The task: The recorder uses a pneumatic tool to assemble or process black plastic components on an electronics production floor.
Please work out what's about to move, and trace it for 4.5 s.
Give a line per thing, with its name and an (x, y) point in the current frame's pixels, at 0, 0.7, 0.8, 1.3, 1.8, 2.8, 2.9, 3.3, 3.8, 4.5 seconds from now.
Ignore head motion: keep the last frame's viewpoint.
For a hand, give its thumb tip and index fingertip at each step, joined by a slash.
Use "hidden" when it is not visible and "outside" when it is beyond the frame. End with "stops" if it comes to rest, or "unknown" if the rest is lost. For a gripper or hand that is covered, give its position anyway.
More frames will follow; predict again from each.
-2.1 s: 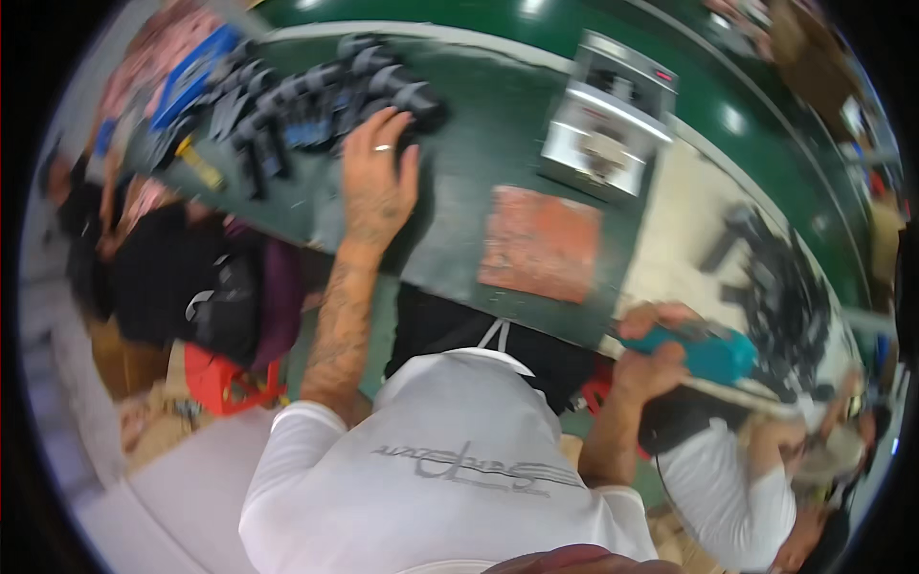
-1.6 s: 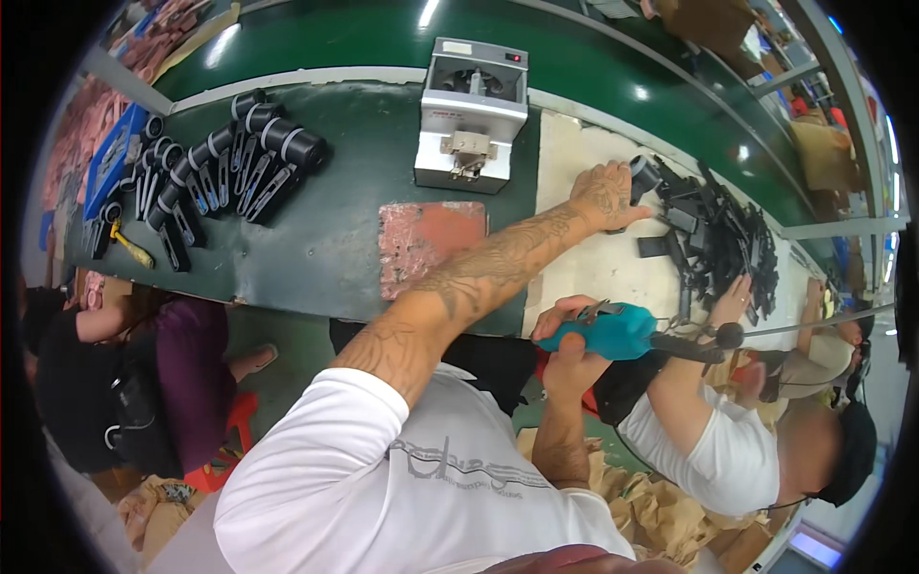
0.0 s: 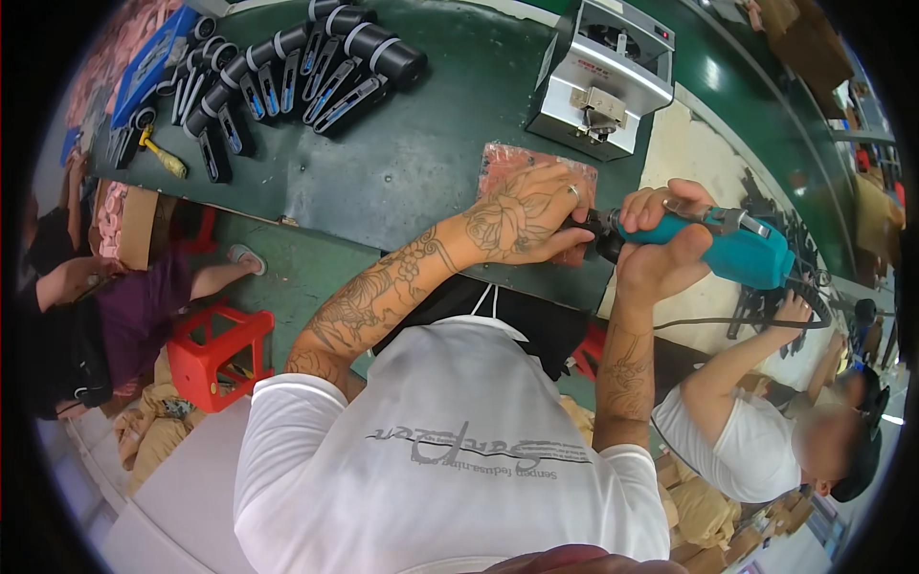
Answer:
teal power screwdriver: (714, 244) (729, 157) (720, 130) (706, 136) (701, 170) (690, 109) (679, 112) (713, 213) (688, 207) (762, 176)
black plastic barrel housing with handle: (586, 230) (590, 214) (589, 215) (586, 202) (586, 203) (584, 203) (582, 202) (590, 201) (583, 196) (539, 153)
left hand: (579, 239)/(575, 215) (585, 211)/(587, 183) (584, 219)/(588, 187) (586, 219)/(583, 182) (587, 221)/(585, 182) (577, 208)/(585, 182) (575, 207)/(583, 182) (579, 210)/(585, 182) (574, 212)/(584, 180) (507, 182)/(505, 146)
right hand: (703, 244)/(672, 181) (724, 138)/(686, 98) (702, 106)/(676, 77) (679, 107)/(654, 102) (671, 148)/(653, 136) (663, 87)/(641, 84) (658, 90)/(639, 91) (697, 202)/(667, 163) (657, 189)/(639, 185) (760, 156)/(751, 137)

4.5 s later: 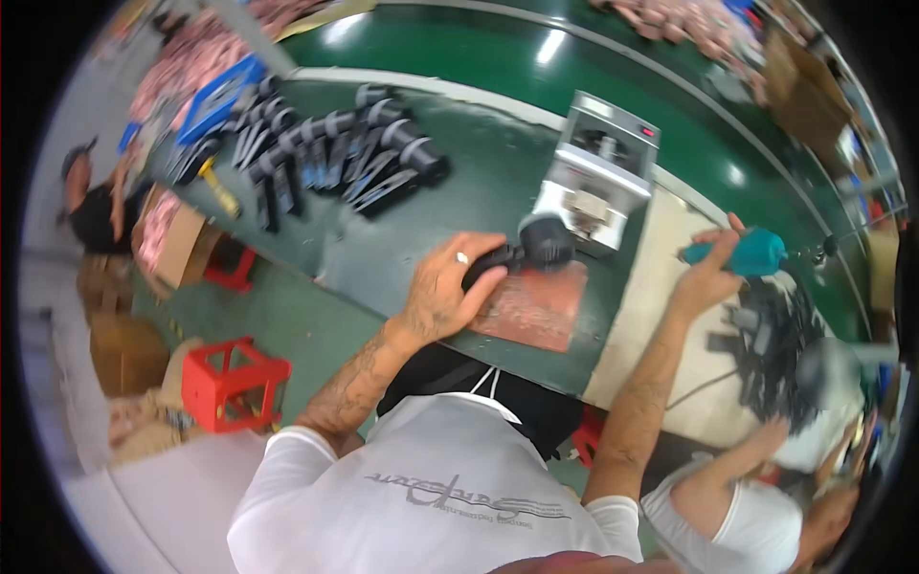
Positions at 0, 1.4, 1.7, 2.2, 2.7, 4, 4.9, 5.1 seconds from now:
teal power screwdriver: (740, 253) (662, 264) (661, 266) (649, 273) (640, 262) stops
black plastic barrel housing with handle: (524, 250) (432, 147) stops
left hand: (499, 274)/(499, 242) (537, 155)/(533, 153) (532, 154)/(529, 153) (525, 156)/(524, 148) (524, 161)/(520, 152) (513, 164)/(515, 145) stops
right hand: (735, 233)/(729, 216) (613, 249)/(649, 210) (607, 245)/(646, 206) (593, 273)/(637, 208) (593, 261)/(643, 206) (597, 256)/(638, 212) (597, 255)/(647, 204) (597, 256)/(646, 203)

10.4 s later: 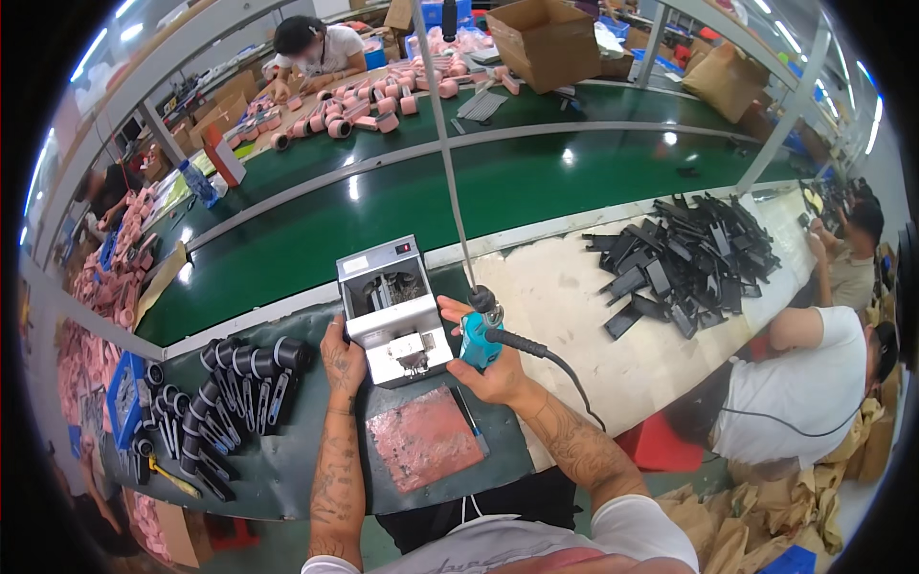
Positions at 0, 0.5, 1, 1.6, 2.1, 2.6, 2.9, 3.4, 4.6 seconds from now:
teal power screwdriver: (478, 340) (467, 338) (492, 317) (507, 299) (504, 300) (507, 308) (501, 324) (493, 336) (483, 333)
left hand: (352, 333)/(347, 317) (349, 332)/(346, 313) (365, 316)/(362, 310) (378, 302)/(378, 304) (374, 304)/(372, 310) (377, 308)/(375, 313) (370, 318)/(367, 326) (359, 325)/(358, 327) (356, 330)/(352, 324)
right hand: (447, 368)/(448, 313) (444, 363)/(445, 316) (455, 345)/(457, 300) (473, 317)/(468, 279) (472, 317)/(469, 276) (473, 325)/(472, 280) (465, 346)/(464, 297) (455, 359)/(455, 311) (449, 359)/(450, 313)

